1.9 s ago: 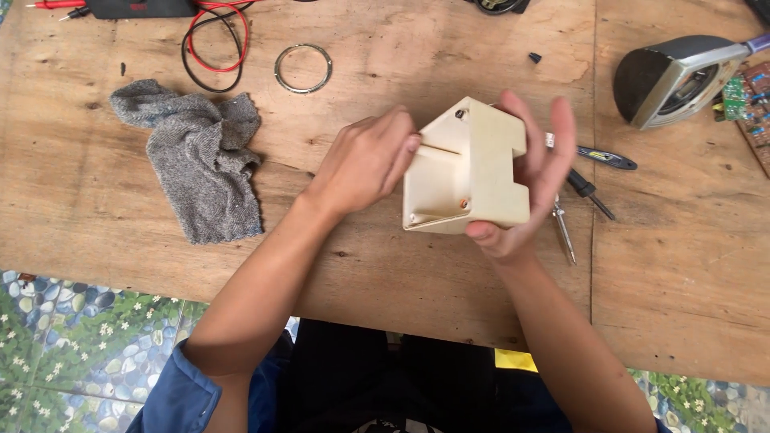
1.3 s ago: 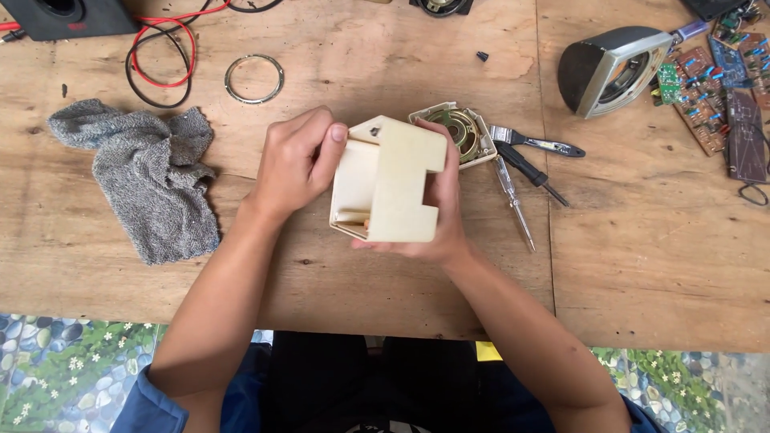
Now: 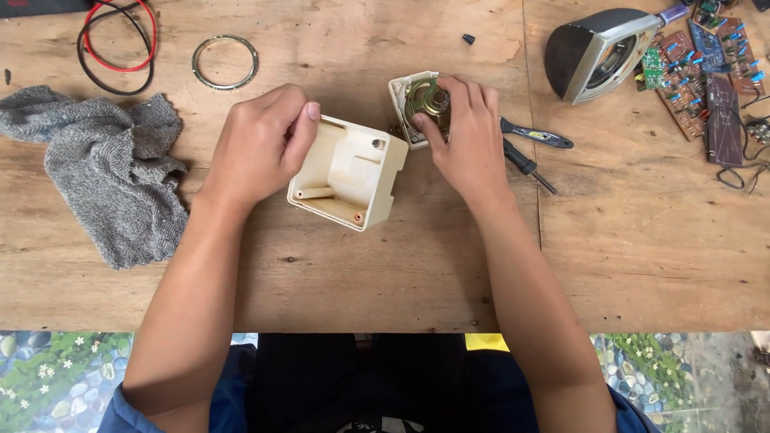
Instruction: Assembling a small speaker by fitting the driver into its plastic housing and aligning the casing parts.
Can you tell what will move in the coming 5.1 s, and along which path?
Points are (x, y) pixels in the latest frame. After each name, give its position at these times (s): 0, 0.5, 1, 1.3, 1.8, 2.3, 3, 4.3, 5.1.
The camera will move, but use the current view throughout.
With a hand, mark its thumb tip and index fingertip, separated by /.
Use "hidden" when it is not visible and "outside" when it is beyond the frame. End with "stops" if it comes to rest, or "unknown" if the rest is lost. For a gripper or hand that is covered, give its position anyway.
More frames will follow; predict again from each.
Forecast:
cream plastic speaker housing: (346, 172) (334, 165) (327, 156) (332, 160) (331, 158) (330, 158) (339, 168) (367, 135) (382, 129)
round brass-colored speaker driver: (433, 100) (461, 81) (426, 86) (437, 77) (467, 86) (461, 144) (460, 163) stops
cream front plate with round hole: (421, 108) (449, 80) (421, 91) (432, 80) (430, 90) stops
left hand: (311, 106)/(292, 129) (299, 96)/(280, 120) (290, 92)/(269, 113) (295, 95)/(276, 116) (293, 94)/(274, 117) (294, 96)/(275, 121) (300, 101)/(280, 125) (320, 101)/(295, 123) (325, 91)/(321, 92)
right hand: (419, 116)/(440, 85) (428, 121)/(475, 61) (401, 126)/(440, 71) (409, 109)/(450, 67) (456, 107)/(462, 56) (467, 108)/(447, 154) (459, 150)/(434, 105) (367, 182)/(431, 84) (379, 181)/(440, 85)

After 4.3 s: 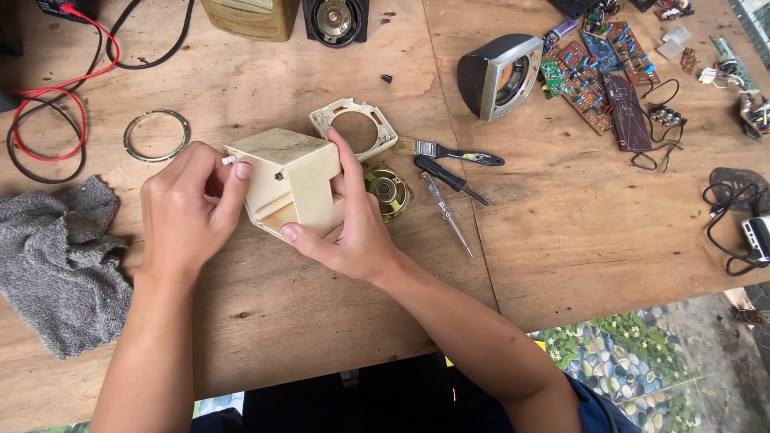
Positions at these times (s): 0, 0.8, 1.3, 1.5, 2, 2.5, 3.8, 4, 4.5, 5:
cream plastic speaker housing: (286, 185) (299, 178) (294, 180) (293, 178) (296, 184) (279, 190) (282, 176) (278, 173) (279, 177) (289, 244)
left hand: (239, 161)/(219, 185) (241, 152)/(236, 153) (239, 154)/(228, 161) (236, 154)/(228, 156) (235, 158)/(224, 153) (213, 167)/(221, 141) (226, 158)/(222, 152) (225, 157)/(217, 156) (232, 166)/(231, 174) (283, 199)/(278, 208)
right hand: (287, 230)/(333, 132) (297, 228)/(342, 132) (293, 229)/(338, 134) (289, 229)/(337, 134) (305, 217)/(338, 128) (299, 218)/(328, 148) (273, 236)/(325, 140) (264, 238)/(314, 140) (272, 222)/(320, 152) (286, 291)/(287, 152)

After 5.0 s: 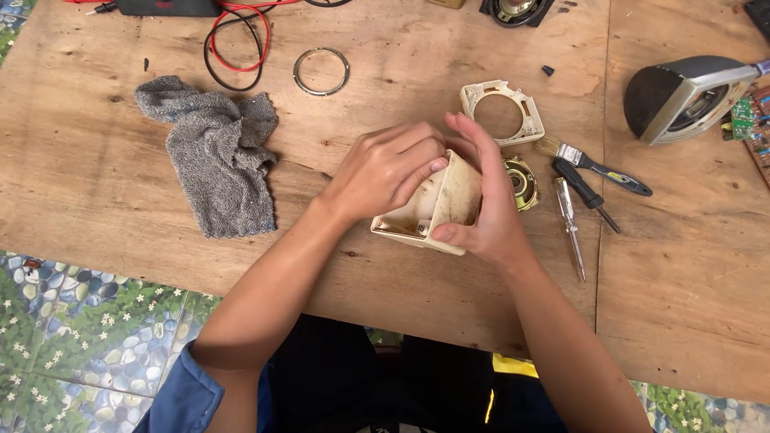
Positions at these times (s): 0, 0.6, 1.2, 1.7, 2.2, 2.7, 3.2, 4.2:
cream plastic speaker housing: (436, 204) (431, 191) (427, 197) (423, 210) (421, 210) (423, 212) (421, 207) (464, 179)
left hand: (446, 161)/(431, 168) (428, 149)/(426, 156) (429, 148)/(422, 156) (427, 153)/(415, 159) (430, 141)/(433, 148) (429, 142)/(430, 153) (431, 143)/(441, 141) (436, 143)/(429, 135)
right hand: (427, 246)/(462, 117) (425, 248)/(441, 138) (430, 247)/(440, 141) (454, 241)/(435, 146) (460, 231)/(436, 137) (463, 231)/(446, 125) (457, 234)/(451, 123) (467, 245)/(485, 106)

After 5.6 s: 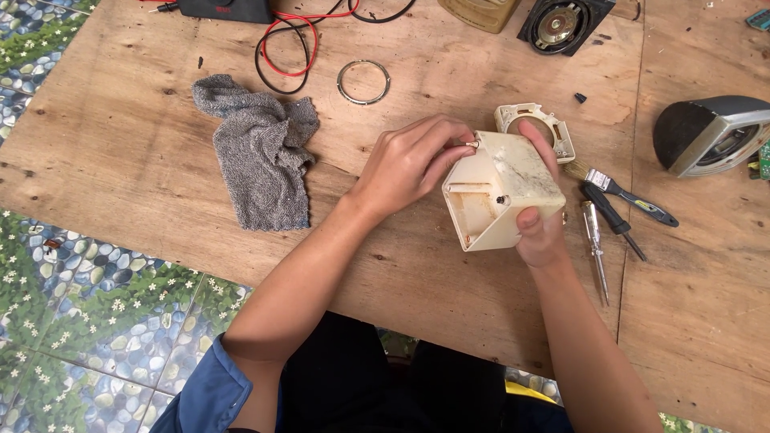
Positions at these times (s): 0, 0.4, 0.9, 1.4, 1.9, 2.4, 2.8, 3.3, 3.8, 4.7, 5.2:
left hand: (472, 151)/(471, 139) (472, 147)/(469, 142) (469, 144)/(469, 137) (471, 143)/(470, 138) (469, 143)/(467, 138) (474, 142)/(476, 139) (472, 141)/(480, 136) (469, 140)/(475, 137) (468, 143)/(455, 141) (464, 142)/(461, 138) (464, 147)/(461, 141)
right hand: (534, 220)/(525, 124) (536, 219)/(525, 127) (537, 217)/(519, 126) (542, 216)/(522, 128) (532, 215)/(519, 128) (539, 211)/(524, 126) (542, 207)/(528, 128) (540, 201)/(520, 129) (528, 205)/(510, 131) (530, 204)/(518, 129) (530, 210)/(517, 131)

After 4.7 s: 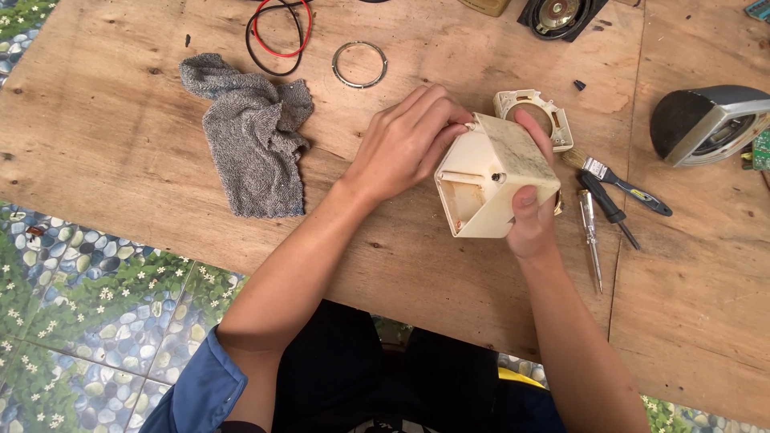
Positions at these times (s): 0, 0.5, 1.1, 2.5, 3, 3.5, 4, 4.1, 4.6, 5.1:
left hand: (465, 128)/(462, 123) (465, 132)/(462, 126) (464, 121)/(446, 140) (459, 121)/(451, 135) (473, 130)/(478, 123) (471, 130)/(471, 120) (469, 131)/(470, 123) (468, 129)/(469, 121) (467, 134)/(461, 134) (466, 128)/(478, 121)
right hand: (532, 192)/(520, 115) (531, 197)/(519, 117) (513, 211)/(517, 121) (513, 228)/(518, 121) (524, 217)/(533, 117) (523, 214)/(530, 118) (516, 221)/(530, 120) (517, 223)/(531, 121) (512, 226)/(528, 123) (520, 222)/(535, 120)

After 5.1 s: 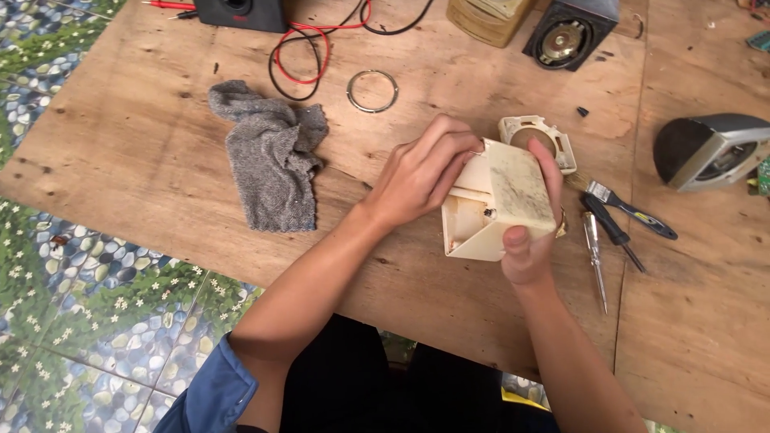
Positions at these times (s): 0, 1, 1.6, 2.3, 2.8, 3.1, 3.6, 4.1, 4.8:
left hand: (469, 152)/(480, 146) (477, 173)/(471, 134) (461, 163)/(469, 143) (469, 153)/(465, 151) (475, 154)/(466, 152) (463, 151)/(465, 147) (471, 151)/(487, 136) (467, 160)/(488, 138) (466, 148)/(491, 138)
right hand: (519, 240)/(535, 145) (519, 234)/(538, 145) (509, 232)/(531, 146) (503, 232)/(527, 145) (509, 227)/(529, 144) (511, 228)/(530, 146) (515, 230)/(531, 146) stops

